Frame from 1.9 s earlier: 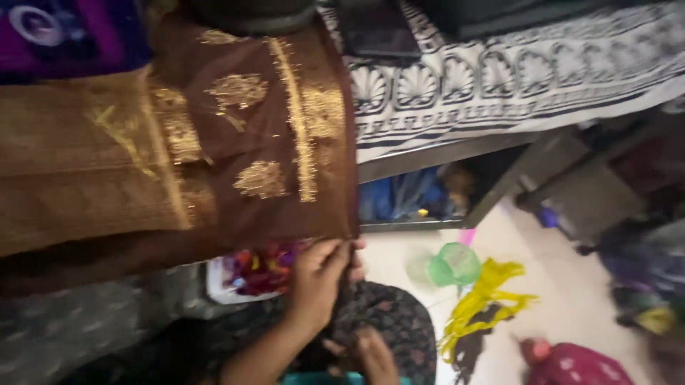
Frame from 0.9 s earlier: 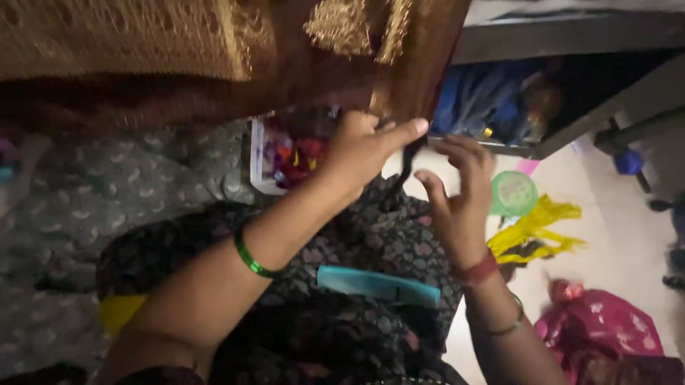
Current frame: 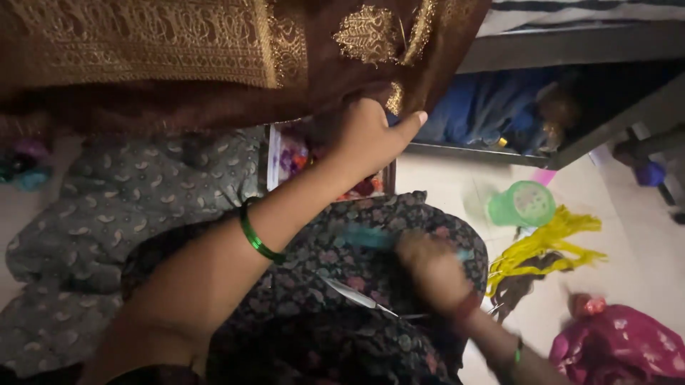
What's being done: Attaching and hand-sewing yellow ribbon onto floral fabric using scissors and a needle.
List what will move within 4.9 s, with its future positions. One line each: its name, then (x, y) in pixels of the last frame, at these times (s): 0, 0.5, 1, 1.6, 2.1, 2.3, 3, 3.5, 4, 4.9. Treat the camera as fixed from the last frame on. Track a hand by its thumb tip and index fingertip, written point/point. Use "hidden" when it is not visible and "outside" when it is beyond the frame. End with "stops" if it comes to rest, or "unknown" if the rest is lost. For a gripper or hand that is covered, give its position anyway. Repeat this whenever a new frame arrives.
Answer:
teal plastic comb: (398, 243) (421, 188) (486, 190) (483, 195) (411, 212) (379, 220) (573, 242) (498, 212) (453, 143) (446, 141)
brown saree with gold border: (252, 62) (239, 45) (248, 52) (245, 45) (241, 40) (245, 46) (259, 53) (254, 62) (239, 17) (227, 17)
dark brown thread tassel: hidden hidden hidden hidden hidden hidden hidden (390, 157) (386, 171) (391, 162)
left hand: (423, 118)/(379, 141) (417, 113)/(379, 136) (425, 118)/(383, 148) (417, 112)/(375, 144) (419, 113)/(390, 104) (418, 115)/(403, 84) (417, 113)/(403, 92) (413, 116)/(424, 135) (419, 121)/(426, 136) (412, 120)/(418, 136)
right hand: (414, 263)/(403, 250) (436, 211)/(438, 206) (487, 231)/(486, 218) (485, 236)/(482, 227) (435, 180)/(432, 164) (421, 232)/(411, 211) (563, 275)/(573, 271) (520, 265)/(515, 249) (519, 178)/(500, 148) (508, 183)/(485, 151)

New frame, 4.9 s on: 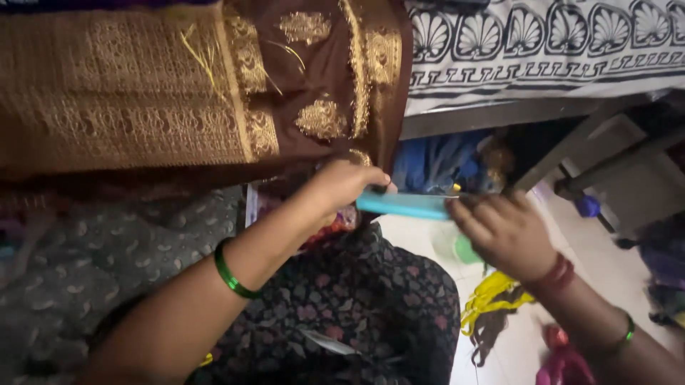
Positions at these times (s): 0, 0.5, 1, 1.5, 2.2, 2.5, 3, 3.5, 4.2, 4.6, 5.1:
teal plastic comb: (412, 205) (353, 334) (360, 335) stops
brown saree with gold border: (219, 102) (213, 99) (220, 114) (209, 108) (218, 110) (209, 113) (215, 112) (207, 118) (205, 109) (216, 114) (226, 109)
dark brown thread tassel: (369, 214) (383, 197) (388, 224) (375, 228) (379, 228) (379, 232) (380, 230) (377, 234) hidden hidden (380, 223)
piece of gold thread: hidden hidden hidden hidden hidden hidden hidden hidden hidden (351, 145) (396, 223)
left hand: (385, 177)/(391, 189) (384, 202)/(392, 210) (382, 218)/(387, 213) (382, 209)/(387, 206) (382, 209)/(389, 206) (378, 217)/(375, 205) (385, 208)/(388, 209) (383, 210)/(386, 210) (398, 196)/(396, 201) (376, 201)/(379, 208) (386, 197)/(392, 200)
right hand: (471, 227)/(449, 202) (397, 301)/(390, 288) (395, 202)/(382, 213) (384, 204)/(384, 191) (387, 206)/(385, 189) (386, 203)/(376, 210) (392, 206)/(383, 196) (394, 212)/(378, 214) (422, 153)/(416, 147) (366, 156)/(365, 149) (410, 226)/(404, 231)

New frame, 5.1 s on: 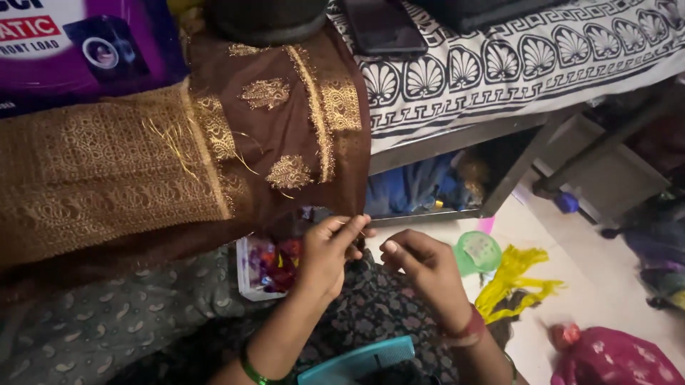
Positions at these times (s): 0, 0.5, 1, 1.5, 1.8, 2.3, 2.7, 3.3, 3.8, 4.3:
dark brown thread tassel: (361, 246) (363, 243) (365, 239) (368, 236) (363, 236) (356, 243) (356, 244) (354, 242) (351, 248) (347, 253)
piece of gold thread: (376, 244) (373, 251) (371, 258) (369, 266) (369, 254) (369, 223) stops
left hand: (363, 221)/(369, 222) (350, 212)/(359, 214) (363, 230)/(370, 230) (368, 219)/(377, 223) (364, 217)/(372, 222) (367, 225)/(364, 231) (365, 224)/(361, 230) (364, 222)/(360, 228) (360, 219)/(360, 224) (366, 225)/(364, 230)
right hand: (388, 245)/(384, 250) (555, 238)/(541, 248) (364, 277)/(345, 231) (376, 281)/(380, 238) (383, 265)/(381, 256) (380, 231)/(374, 222) (392, 227)/(368, 220) (391, 226)/(368, 220) (377, 234)/(378, 230) (378, 229)/(374, 222)

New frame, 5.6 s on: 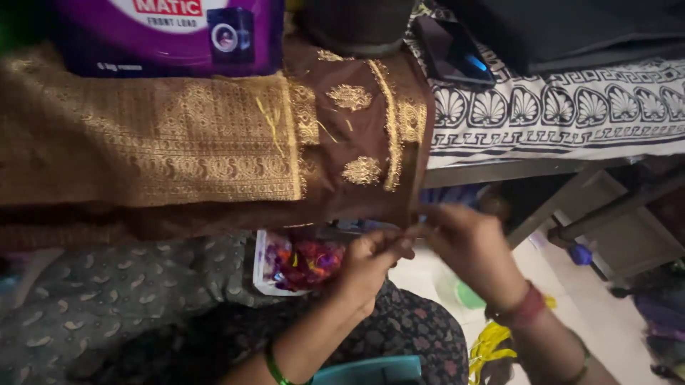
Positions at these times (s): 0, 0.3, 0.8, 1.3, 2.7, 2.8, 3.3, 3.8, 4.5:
dark brown thread tassel: hidden (391, 269) (389, 267) hidden hidden hidden hidden hidden (390, 254)
piece of gold thread: (412, 231) (412, 243) (406, 241) (401, 244) (404, 237) (403, 236) (400, 233) stops
left hand: (408, 244)/(408, 241) (406, 243)/(407, 241) (399, 243)/(402, 243) (391, 239)/(393, 239) (393, 242)/(392, 241) (392, 242)/(389, 238) (391, 238)/(386, 233) (391, 233)/(388, 229) (398, 235)/(392, 241)
right hand: (413, 232)/(414, 201) (419, 245)/(422, 229) (416, 245)/(418, 233) (426, 268)/(414, 260) (431, 258)/(412, 247) (423, 248)/(393, 233) (400, 219)/(389, 211) (404, 229)/(402, 230) (406, 230)/(403, 230)

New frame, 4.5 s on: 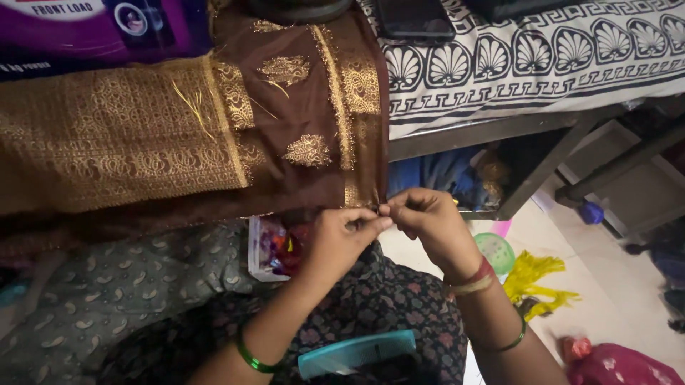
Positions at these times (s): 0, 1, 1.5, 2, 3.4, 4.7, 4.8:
dark brown thread tassel: (375, 237) (372, 224) hidden hidden (375, 253) (375, 224) (377, 224)
left hand: (381, 217)/(377, 223) (363, 215)/(366, 201) (370, 215)/(366, 215) (380, 224)/(377, 219) (374, 220)/(369, 219) (380, 231)/(376, 227) (379, 234)/(375, 227)
right hand: (390, 210)/(388, 211) (385, 211)/(385, 210) (383, 211)/(382, 212) (394, 226)/(391, 218) (384, 227)/(374, 209) (401, 199)/(406, 195) (390, 219)/(395, 216)

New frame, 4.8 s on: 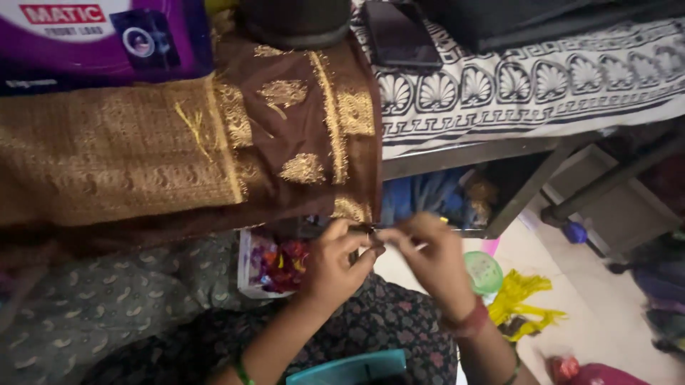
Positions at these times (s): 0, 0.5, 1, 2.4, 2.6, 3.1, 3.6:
dark brown thread tassel: (374, 241) (381, 251) (373, 246) (362, 251) (364, 252) (364, 260) (371, 251)
piece of gold thread: (371, 233) (371, 225) (385, 232) (373, 222) (370, 223) (377, 231) (387, 229)
left hand: (375, 251)/(371, 244) (372, 255)/(366, 246) (366, 236)/(372, 227) (371, 231)/(366, 230) (364, 229)/(364, 230) (371, 235)/(366, 231) (365, 227)/(360, 227)
right hand: (386, 236)/(391, 234) (392, 236)/(395, 232) (398, 238)/(396, 233) (381, 232)/(385, 205) (380, 236)/(374, 223) (385, 238)/(380, 226) (406, 229)/(409, 228)

